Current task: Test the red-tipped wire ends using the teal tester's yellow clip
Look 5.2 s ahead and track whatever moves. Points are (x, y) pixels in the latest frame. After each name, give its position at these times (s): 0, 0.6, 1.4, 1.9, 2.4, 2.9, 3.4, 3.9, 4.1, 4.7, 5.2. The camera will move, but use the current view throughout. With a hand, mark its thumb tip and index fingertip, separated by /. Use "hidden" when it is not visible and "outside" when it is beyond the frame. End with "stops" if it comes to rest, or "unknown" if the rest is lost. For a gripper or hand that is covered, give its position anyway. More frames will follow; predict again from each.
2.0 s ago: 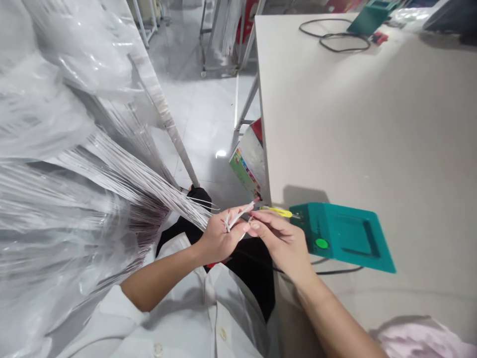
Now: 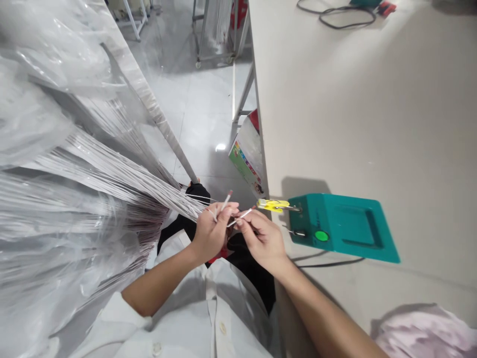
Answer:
bunch of red-tipped white wires: (230, 213) (223, 218) (221, 219) (222, 222) (234, 224) (231, 226) (228, 223) (228, 221) (231, 220) (246, 209) (245, 204)
left hand: (230, 209)/(237, 206) (239, 216)/(238, 216) (240, 214)/(238, 220) (245, 226)/(242, 233) (248, 219)/(246, 228) (245, 226)/(245, 229) (238, 219)/(237, 222) (242, 227)/(242, 229) (243, 217)/(242, 204) (262, 205)/(258, 191) (259, 210)/(262, 198)
right hand: (241, 220)/(236, 226) (251, 218)/(244, 213) (248, 216)/(246, 221) (248, 226)/(245, 229) (248, 216)/(242, 217) (251, 220)/(241, 219) (252, 219)/(245, 215) (251, 224)/(244, 229) (272, 217)/(265, 213) (294, 204)/(284, 209) (294, 204)/(285, 211)

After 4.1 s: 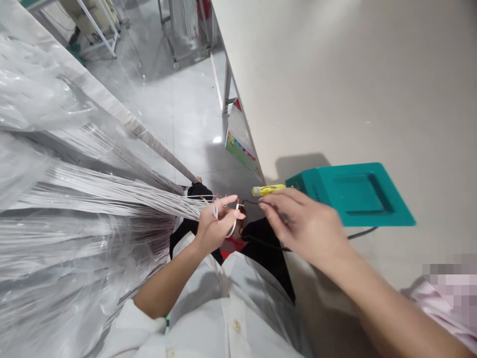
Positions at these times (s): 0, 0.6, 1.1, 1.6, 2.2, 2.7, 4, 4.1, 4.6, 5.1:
bunch of red-tipped white wires: (228, 217) (240, 203) (240, 198) (235, 199) (226, 219) (224, 217) (220, 211) (221, 212) (223, 217) (221, 218)
left hand: (239, 212)/(237, 199) (254, 196)/(250, 182) (254, 201)/(256, 188) (250, 202)/(247, 187) (243, 216)/(246, 196) (233, 212)/(231, 197) (232, 207)/(238, 206) (230, 207)/(236, 206) (236, 214)/(239, 215) (237, 212)/(239, 216)
right hand: (265, 207)/(259, 204) (287, 188)/(279, 195) (288, 188)/(281, 196) (269, 198)/(267, 176) (242, 216)/(240, 219) (246, 209)/(240, 201) (243, 213)/(236, 213) (247, 211)/(239, 208) (243, 213)/(242, 217) (244, 211)/(244, 218)

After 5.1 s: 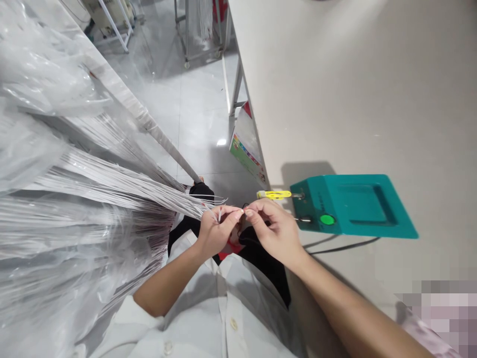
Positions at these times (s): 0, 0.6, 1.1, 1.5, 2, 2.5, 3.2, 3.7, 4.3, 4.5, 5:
bunch of red-tipped white wires: (225, 216) (225, 219) (233, 220) (232, 220) (228, 214) (227, 218) (230, 218) (231, 205) (246, 204) (246, 199) (243, 200)
left hand: (242, 211)/(243, 215) (242, 219)/(242, 228) (247, 216)/(248, 218) (245, 216)/(247, 220) (239, 213)/(240, 214) (241, 219)/(245, 219) (239, 218)/(241, 217) (244, 205)/(240, 188) (262, 199)/(256, 185) (260, 201)/(257, 186) (255, 203)/(255, 188)
right hand: (249, 210)/(248, 217) (247, 221)/(245, 223) (247, 211)/(244, 211) (251, 214)/(245, 211) (251, 216)/(247, 219) (248, 217)/(245, 215) (246, 215)/(240, 213) (277, 205)/(276, 186) (295, 192)/(288, 198) (292, 192)/(287, 197) (278, 201)/(277, 178)

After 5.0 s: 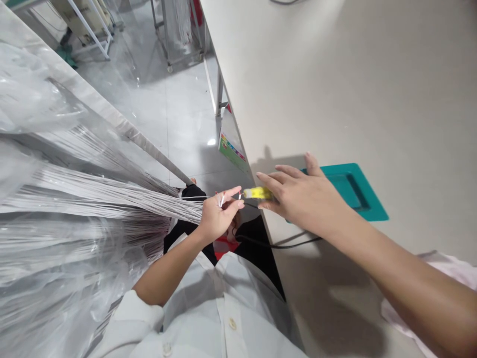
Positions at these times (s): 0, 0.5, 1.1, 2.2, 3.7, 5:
bunch of red-tipped white wires: (230, 200) (224, 211) (223, 214) (219, 219) (223, 225) (222, 218)
left hand: (241, 202)/(240, 188) (232, 203)/(233, 187) (228, 208)/(225, 191) (230, 213)/(233, 203) (230, 217)/(233, 225) (231, 217)/(232, 222)
right hand: (261, 198)/(259, 176) (250, 208)/(242, 199) (258, 197)/(251, 190) (236, 210)/(233, 212) (236, 215)/(236, 216) (239, 217)/(233, 212)

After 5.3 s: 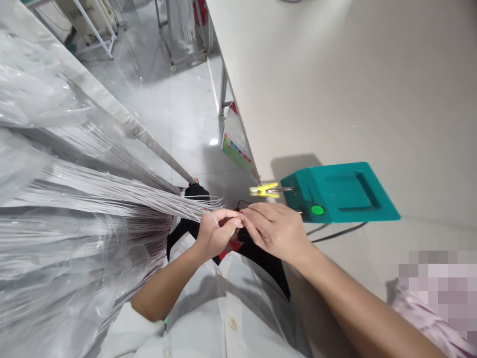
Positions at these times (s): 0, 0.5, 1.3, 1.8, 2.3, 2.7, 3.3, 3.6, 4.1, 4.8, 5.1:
bunch of red-tipped white wires: (225, 220) (232, 225) (230, 222) (233, 224) (230, 226) (232, 226) (223, 226) (223, 221) (228, 213) (242, 207) (243, 205)
left hand: (241, 220)/(243, 223) (240, 215)/(242, 218) (234, 210)/(236, 211) (240, 216)/(242, 221) (234, 216)/(238, 218) (238, 218)/(240, 222) (229, 216)/(239, 213) (232, 215)/(237, 213) (237, 213)/(238, 212) (250, 199)/(247, 184) (254, 200)/(249, 183)
right hand: (245, 217)/(240, 215) (249, 217)/(240, 214) (248, 208)/(249, 217) (245, 212)/(244, 219) (247, 208)/(249, 217) (245, 216)/(238, 215) (240, 213)/(242, 221) (242, 210)/(239, 215) (256, 212)/(254, 211) (283, 187)/(274, 195) (288, 185)/(278, 196)

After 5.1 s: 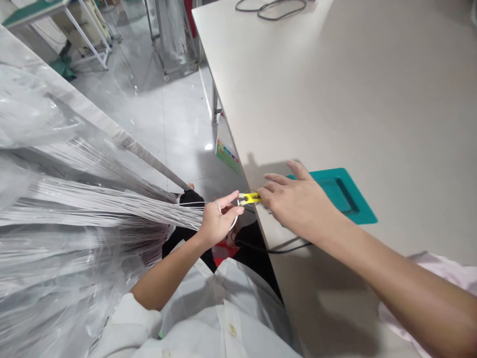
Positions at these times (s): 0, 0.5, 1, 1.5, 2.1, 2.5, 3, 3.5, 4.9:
bunch of red-tipped white wires: (233, 213) (230, 213) (220, 215) (218, 220) (217, 221) (218, 211) (222, 215) (225, 220) (223, 226)
yellow tester clip: (250, 198) (250, 200) (238, 204) stops
left hand: (243, 209)/(238, 191) (238, 209)/(235, 193) (227, 212)/(226, 194) (230, 220)/(229, 199) (227, 222)/(224, 198) (216, 212)/(221, 207) (224, 216)/(225, 217) (224, 220)/(228, 221) (226, 226)/(224, 226)
right hand: (273, 194)/(265, 204) (257, 203)/(252, 186) (240, 218)/(236, 211) (234, 217)/(230, 215) (223, 212)/(222, 220) (228, 208)/(224, 207) (239, 207)/(234, 210) (236, 219)/(230, 217) (232, 223)/(228, 228)

